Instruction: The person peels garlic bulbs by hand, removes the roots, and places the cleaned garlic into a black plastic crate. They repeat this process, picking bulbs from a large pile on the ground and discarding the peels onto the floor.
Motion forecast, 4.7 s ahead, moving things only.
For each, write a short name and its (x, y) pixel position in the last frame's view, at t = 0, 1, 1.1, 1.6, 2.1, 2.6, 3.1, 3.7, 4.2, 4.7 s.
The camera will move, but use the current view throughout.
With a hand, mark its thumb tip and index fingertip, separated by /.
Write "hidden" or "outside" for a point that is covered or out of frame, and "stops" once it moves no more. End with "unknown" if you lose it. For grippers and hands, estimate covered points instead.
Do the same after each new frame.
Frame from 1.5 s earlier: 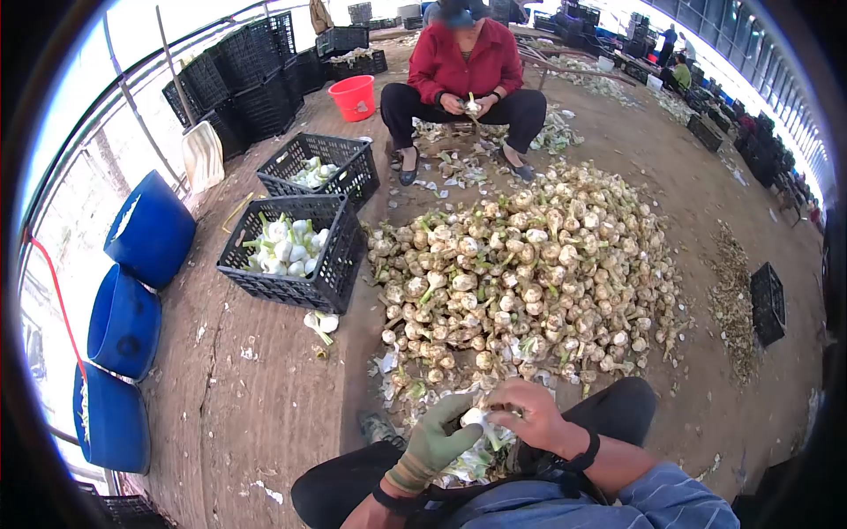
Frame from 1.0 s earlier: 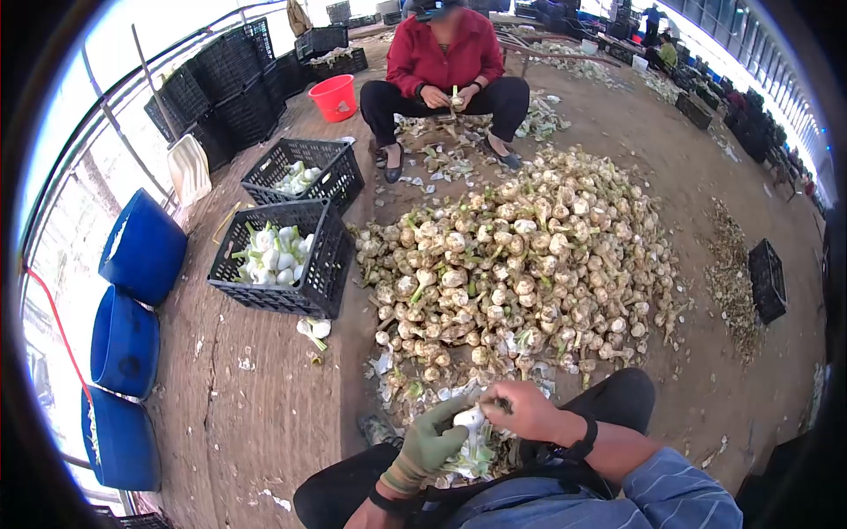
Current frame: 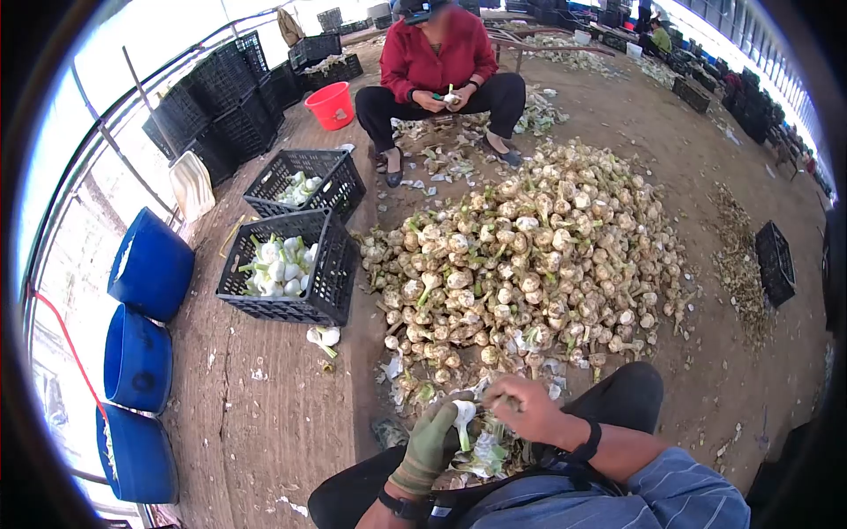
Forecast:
garlic bulb with short stem: (463, 413) (467, 406) (464, 403) (459, 411) (457, 416) (454, 408) (475, 379) hidden hidden hidden
round garlic bulb with green stem: hidden hidden hidden hidden hidden hidden hidden (470, 309) (464, 366) (437, 383)
left hand: (450, 405)/(469, 398) (451, 400)/(469, 400) (446, 397)/(467, 397) (447, 398)/(461, 404) (447, 403)/(463, 409) (437, 400)/(464, 401) (400, 389)/(392, 374) (321, 370)/(324, 358) (365, 363)/(359, 345) (453, 397)/(423, 364)
right hand: (491, 408)/(488, 396) (480, 404)/(472, 390) (478, 405)/(473, 390) (470, 427)/(466, 408) (472, 428)/(474, 417) (488, 400)/(482, 385) (465, 387)/(469, 377) (465, 310)/(472, 301) (470, 356)/(470, 356) (447, 369)/(445, 354)

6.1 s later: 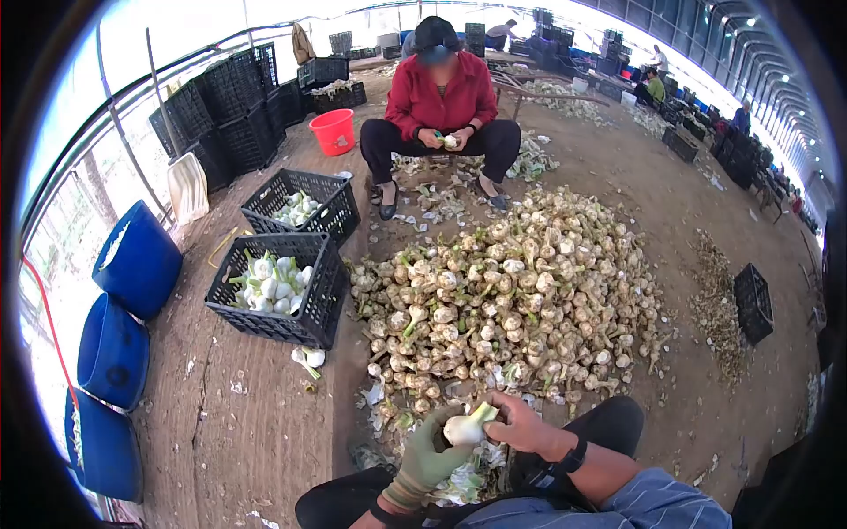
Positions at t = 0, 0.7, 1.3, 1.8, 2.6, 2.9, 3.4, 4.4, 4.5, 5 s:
round garlic bulb with green stem: (462, 430) (461, 442) (464, 434) (474, 431) (457, 434) (458, 437) (457, 437) (437, 437) (430, 435) (449, 423)
left hand: (474, 444)/(463, 411) (456, 450)/(469, 425) (463, 439)/(466, 422) (465, 430)/(467, 417) (466, 447)/(456, 411) (467, 446)/(461, 413) (451, 433)/(457, 416) (461, 443)/(446, 426) (449, 436)/(437, 421) (431, 422)/(428, 409)
right hand: (484, 427)/(473, 414) (488, 432)/(487, 422) (485, 438)/(480, 421) (492, 423)/(490, 416) (492, 422)/(482, 410) (473, 443)/(475, 429) (478, 444)/(472, 443) (458, 444)/(456, 431) (453, 465)/(449, 454) (443, 431)/(440, 413)

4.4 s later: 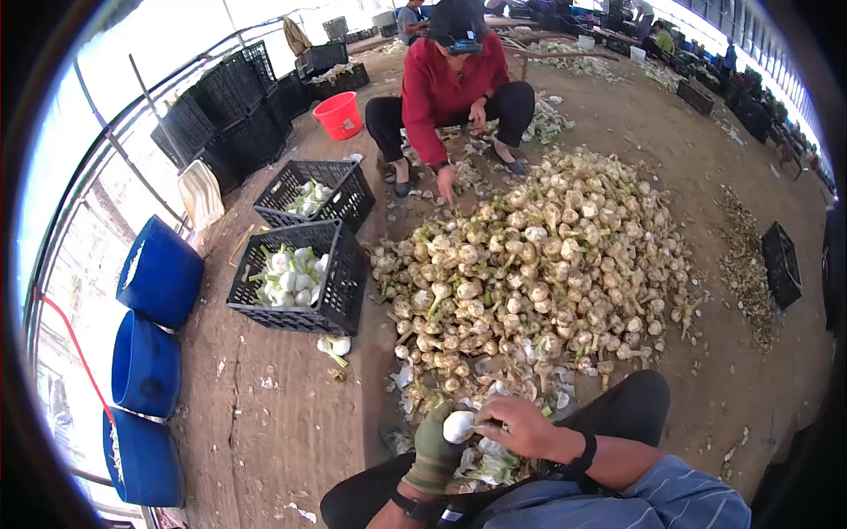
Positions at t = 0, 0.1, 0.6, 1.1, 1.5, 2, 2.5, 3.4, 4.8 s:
round garlic bulb with green stem: (459, 426) (453, 423) (474, 407) hidden hidden hidden hidden hidden hidden
garlic bulb with long green stem: hidden hidden hidden hidden hidden hidden (501, 338) (466, 390) (495, 414)
left hand: (484, 430)/(469, 413) (472, 423)/(459, 408) (452, 409)/(450, 395) (342, 403)/(315, 382) (345, 384)/(344, 368) (396, 380)/(391, 361) (427, 376)/(419, 358) (477, 403)/(454, 376) (496, 417)/(498, 399)
right hand: (480, 433)/(477, 419) (475, 455)/(472, 442) (467, 416)/(465, 397) (400, 366)/(408, 346) (508, 326)/(523, 311) (524, 341)/(513, 330) (513, 347)/(508, 338) (496, 414)/(493, 398) (511, 415)/(507, 398)

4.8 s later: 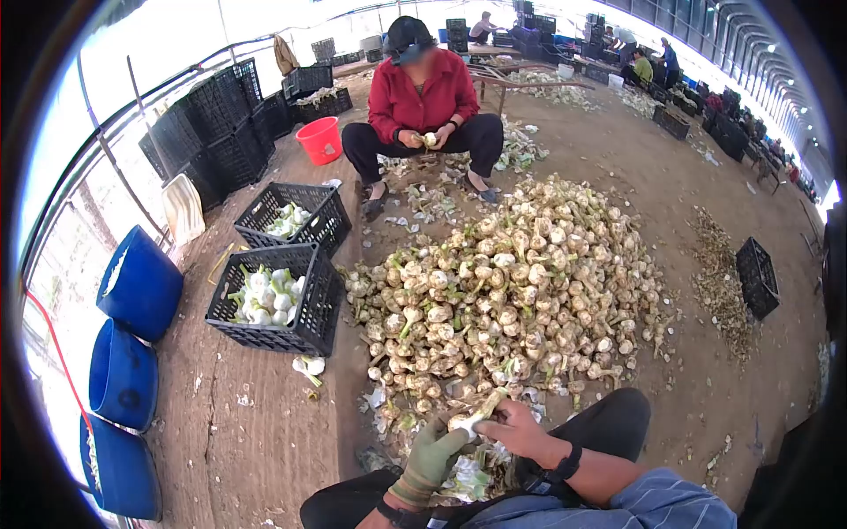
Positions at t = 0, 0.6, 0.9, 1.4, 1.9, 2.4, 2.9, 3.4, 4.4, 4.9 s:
left hand: (462, 429)/(464, 413) (444, 434)/(464, 421) (450, 429)/(451, 413) (468, 443)/(450, 412) (470, 442)/(451, 416) (456, 440)/(462, 419) (454, 437)/(452, 416) (445, 434)/(452, 418) (461, 443)/(468, 429) (458, 436)/(459, 421)
right hand: (477, 428)/(473, 412) (499, 388)/(494, 379) (476, 434)/(468, 420) (476, 426)/(470, 416) (474, 429)/(468, 420) (472, 438)/(469, 421) (472, 439)/(474, 426) (478, 439)/(473, 429) (488, 429)/(476, 418) (480, 429)/(470, 418)

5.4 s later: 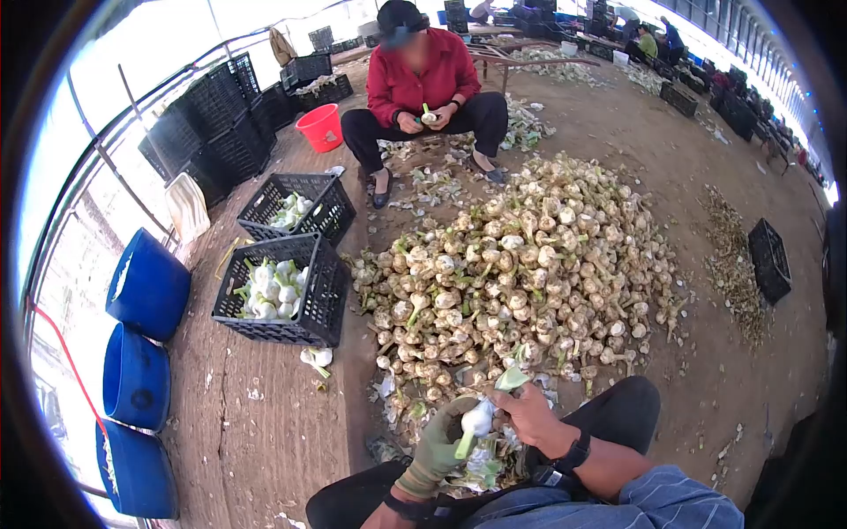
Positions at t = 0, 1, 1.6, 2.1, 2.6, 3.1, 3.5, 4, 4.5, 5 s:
garlic bulb with long green stem: (476, 421) (455, 435) (454, 437) (452, 439) (438, 431) (480, 407) hidden hidden hidden hidden
large garlic bulb with green stem: hidden hidden hidden hidden hidden hidden hidden (502, 294) (442, 384) (461, 419)
left hand: (481, 434)/(474, 402) (459, 428)/(463, 401) (448, 426)/(456, 396) (447, 429)/(453, 394) (427, 413)/(439, 385) (335, 403)/(340, 384) (321, 399)/(317, 381) (337, 389)/(346, 374) (416, 377)/(440, 371) (484, 429)/(454, 393)
right hand: (494, 392)/(488, 389) (469, 439)/(467, 419) (467, 443)/(468, 440) (466, 445)/(465, 444) (472, 444)/(473, 413) (466, 397)/(468, 392) (399, 341)/(396, 337) (500, 297)/(507, 285) (458, 360)/(451, 358) (491, 382)/(488, 376)

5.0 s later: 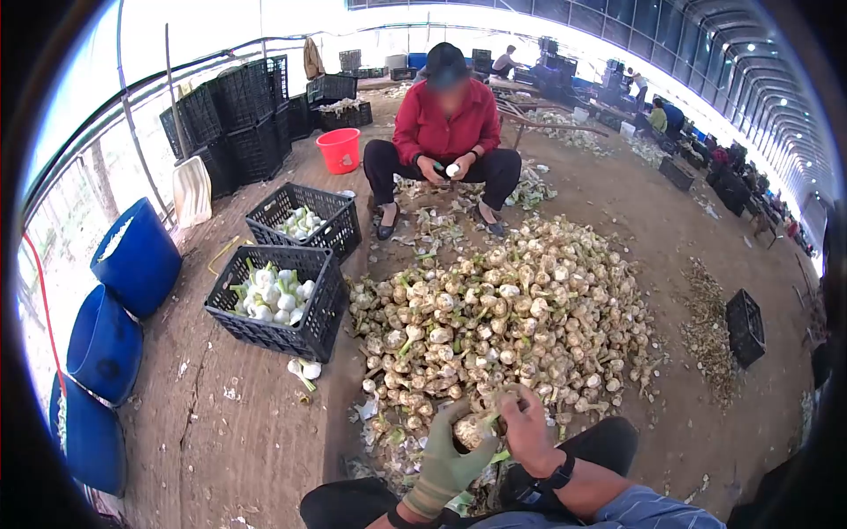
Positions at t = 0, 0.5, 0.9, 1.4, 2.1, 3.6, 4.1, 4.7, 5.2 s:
large garlic bulb with green stem: (470, 431) (440, 432) (452, 438) (448, 431) (464, 438) (460, 442) (463, 434) (461, 447) (458, 442)
left hand: (492, 439)/(467, 407) (462, 443)/(438, 410) (468, 443)/(445, 412) (468, 440)/(444, 414) (490, 447)/(468, 415) (450, 441)/(459, 430) (460, 440)/(464, 420) (460, 450)/(460, 430) (448, 435)/(462, 421)
right hand: (499, 400)/(495, 396) (508, 389)/(504, 384) (478, 421)/(482, 403) (514, 397)/(514, 386) (488, 428)/(488, 408) (528, 388)/(523, 379) (484, 436)/(481, 419) (482, 438)/(484, 431) (483, 446)/(473, 445)

